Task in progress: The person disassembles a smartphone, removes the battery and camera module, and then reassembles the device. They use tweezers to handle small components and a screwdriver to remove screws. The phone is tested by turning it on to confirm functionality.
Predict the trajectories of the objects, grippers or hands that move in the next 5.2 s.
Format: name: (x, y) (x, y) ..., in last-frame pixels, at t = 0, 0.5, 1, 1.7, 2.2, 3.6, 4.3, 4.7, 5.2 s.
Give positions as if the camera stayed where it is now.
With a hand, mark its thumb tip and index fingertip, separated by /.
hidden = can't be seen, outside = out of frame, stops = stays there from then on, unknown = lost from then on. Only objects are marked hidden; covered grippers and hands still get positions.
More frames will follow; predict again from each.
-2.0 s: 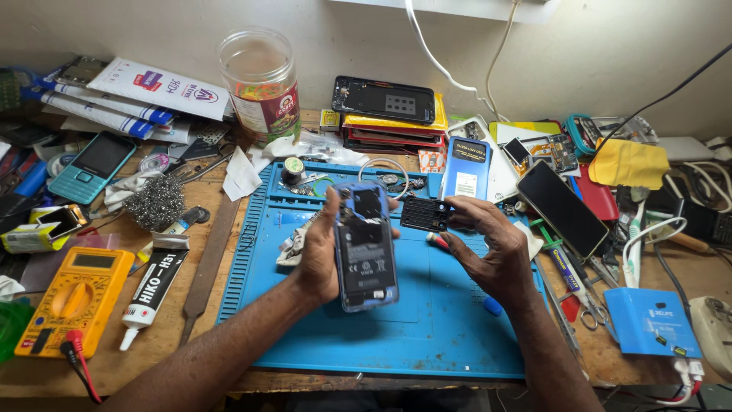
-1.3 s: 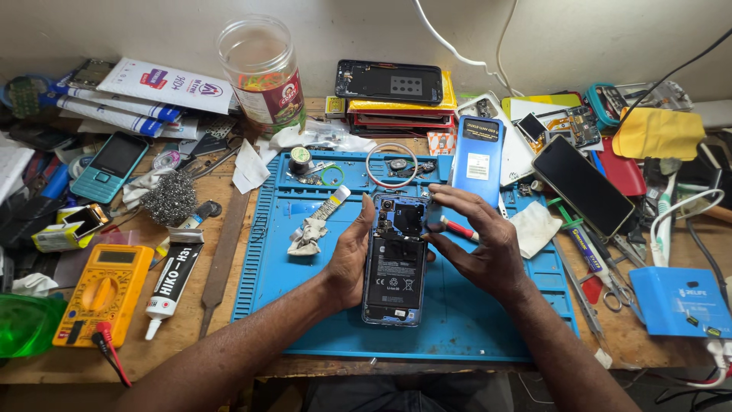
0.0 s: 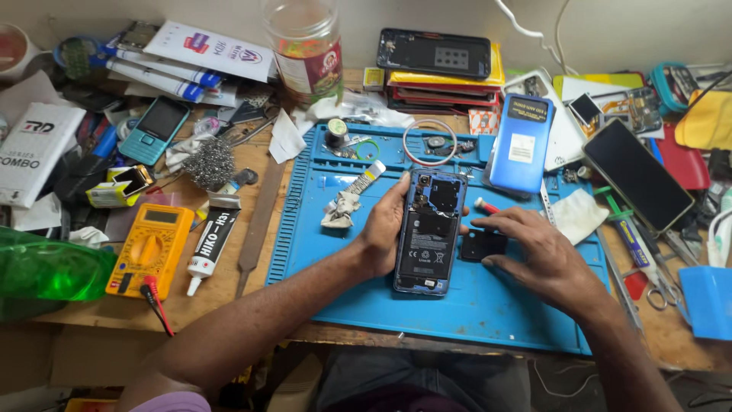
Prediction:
opened blue smartphone: (430, 232) (435, 238) (435, 237) (427, 239) (418, 276) (413, 279) (409, 277) stops
black camera cover plate: (484, 246) (490, 200) (475, 184) (485, 256) (494, 243) stops
perforated metal tweezers: (548, 207) (548, 207) (548, 207) (548, 207) (564, 225) (505, 241) (495, 301) (500, 305) (513, 289)
left hand: (406, 173)/(458, 192) (409, 180)/(449, 197) (410, 179)/(453, 196) (427, 182)/(443, 192) (472, 255)/(470, 241) (415, 311)/(418, 249) (414, 310)/(413, 261) (419, 304)/(428, 263) (410, 313)/(416, 257)
right hand: (489, 265)/(479, 222) (502, 196)/(491, 178) (470, 214)/(468, 166) (503, 275)/(510, 236) (570, 253)/(574, 238) (486, 263)/(489, 242) (474, 295)/(473, 278) (476, 306)/(477, 284) (473, 279)/(480, 267)

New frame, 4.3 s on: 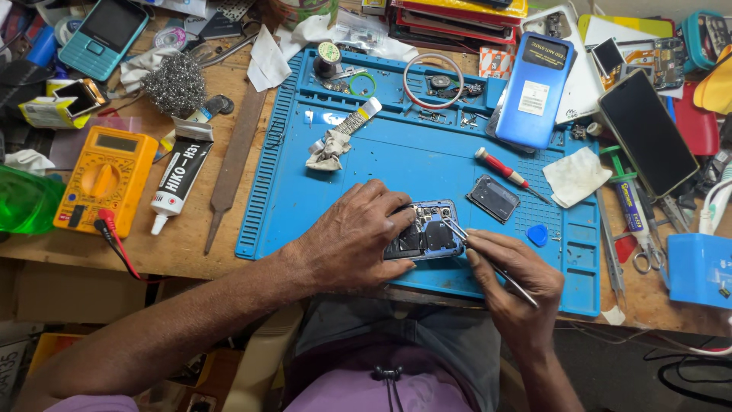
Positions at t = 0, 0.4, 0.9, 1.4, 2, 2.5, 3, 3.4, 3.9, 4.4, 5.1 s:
opened blue smartphone: (403, 232) (402, 232) (403, 230) (399, 233) (428, 221) (411, 218) (402, 219) stops
perforated metal tweezers: (491, 262) (493, 266) (508, 250) (493, 249) (504, 225) stops
long silver tweezers: (611, 252) (611, 252) (611, 252) (611, 252) (666, 276) (704, 293) (501, 255) (488, 255) (482, 263) stops
left hand: (405, 267)/(409, 215) (413, 262)/(427, 220) (401, 270)/(413, 211) (400, 267)/(412, 218) (420, 250)/(431, 201) (408, 252)/(416, 203) stops
right hand: (470, 256)/(472, 238) (471, 267)/(476, 244) (472, 240)/(482, 227) (455, 236)/(461, 222) (611, 251)/(614, 239) (678, 308)/(719, 264) (457, 227)/(463, 209) (448, 228)/(452, 209) (444, 229)/(451, 212) stops

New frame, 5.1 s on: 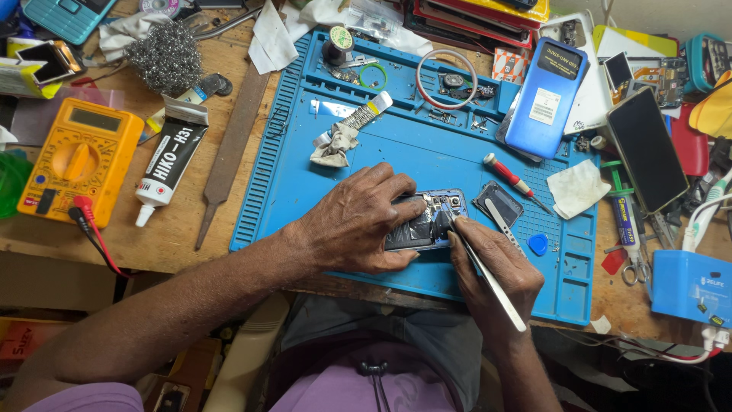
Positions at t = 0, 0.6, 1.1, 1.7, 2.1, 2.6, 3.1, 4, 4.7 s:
opened blue smartphone: (408, 222) (413, 220) (420, 231) (424, 260) stops
long silver tweezers: (487, 277) (515, 277) (512, 264) (515, 264) (506, 276) (502, 279) (471, 301) (456, 303) (478, 299)
left hand: (408, 257)/(420, 206) (409, 256)/(424, 193) (430, 273)/(411, 198) (420, 334)/(411, 242) (392, 349)/(413, 254) stops
right hand: (451, 238)/(460, 220) (467, 238)/(478, 221) (458, 232)/(468, 215) (460, 235)/(465, 223) (453, 243)/(461, 230) (451, 247)/(460, 234) (441, 260)/(450, 243) (436, 271)/(442, 249) (451, 268)/(456, 247)

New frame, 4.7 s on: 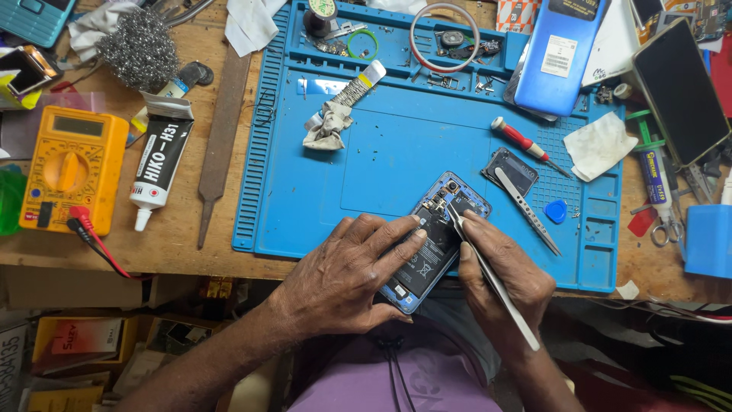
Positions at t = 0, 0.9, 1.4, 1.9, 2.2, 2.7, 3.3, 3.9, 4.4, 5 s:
long silver tweezers: (494, 278) (493, 277) (497, 276) (467, 285) (463, 284) (462, 284) (490, 279) (499, 274) (483, 280) (462, 281)
right hand: (464, 244)/(468, 221) (461, 244)/(463, 221) (462, 240)/(464, 217) (447, 250)/(453, 226) (444, 252)/(448, 230) (443, 252)/(447, 230) (460, 242)/(465, 220) (464, 237)/(467, 213) (455, 241)/(460, 217) (445, 244)/(448, 225)

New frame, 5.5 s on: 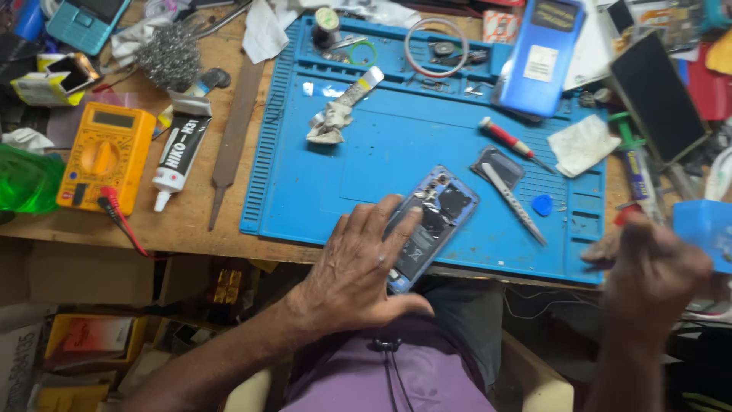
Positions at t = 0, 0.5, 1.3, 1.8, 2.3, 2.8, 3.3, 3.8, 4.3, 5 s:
opened blue smartphone: (426, 230) (393, 204) (400, 194) (398, 188) (396, 185) (394, 186) (389, 188) stops
black camera cover plate: (498, 167) (498, 167) (462, 170) (435, 181) (432, 184) (429, 184) (431, 184) (433, 187) (462, 108) (454, 92)
long silver tweezers: (533, 236) (610, 206) stops
left hand: (426, 312)/(409, 208) (347, 244)/(399, 176) (383, 225)/(404, 168) (394, 228)/(407, 163) (400, 228)/(425, 173) (404, 230)/(422, 166) (406, 225)/(418, 160) (430, 218)/(454, 158) (462, 108)/(459, 83) (466, 95)/(463, 78)
right hand: (613, 201)/(586, 223) (520, 191)/(529, 164) (476, 184)/(477, 140) (449, 187)/(446, 156) (439, 188)/(443, 156) (442, 187)/(444, 153) (455, 216)/(454, 196) (484, 202)/(488, 180) (513, 119)/(498, 110) (487, 81)/(481, 88)

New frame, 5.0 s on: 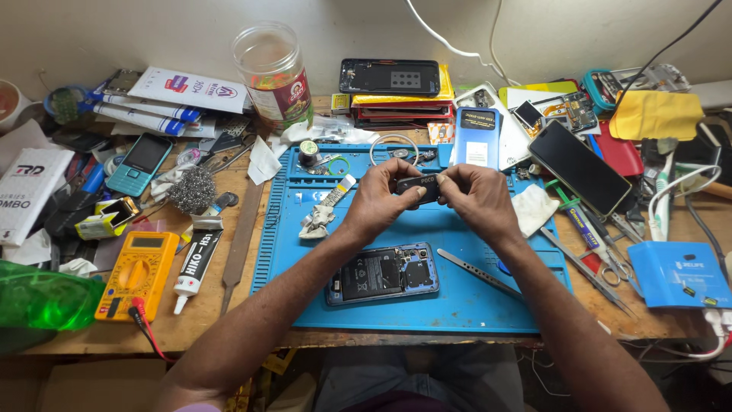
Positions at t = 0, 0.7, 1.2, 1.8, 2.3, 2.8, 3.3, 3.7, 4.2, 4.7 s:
black camera cover plate: (419, 189) (412, 194) (409, 209) (409, 216) stops
perforated metal tweezers: (480, 274) (480, 274) (479, 262) (469, 233) (467, 228) (462, 253) (446, 258) (453, 259) (452, 254) (451, 249)
left hand: (425, 190)/(421, 179) (419, 187)/(420, 187) (417, 216)/(417, 193) (410, 231)/(410, 205) stops
right hand: (439, 179)/(438, 184) (480, 178)/(483, 188) (498, 283)/(487, 252) (444, 232)/(441, 218) (439, 230)/(433, 219) (443, 247)/(431, 226) (442, 243)/(424, 224) (448, 257)/(426, 230) (442, 248)/(424, 226) (437, 243)/(422, 225)

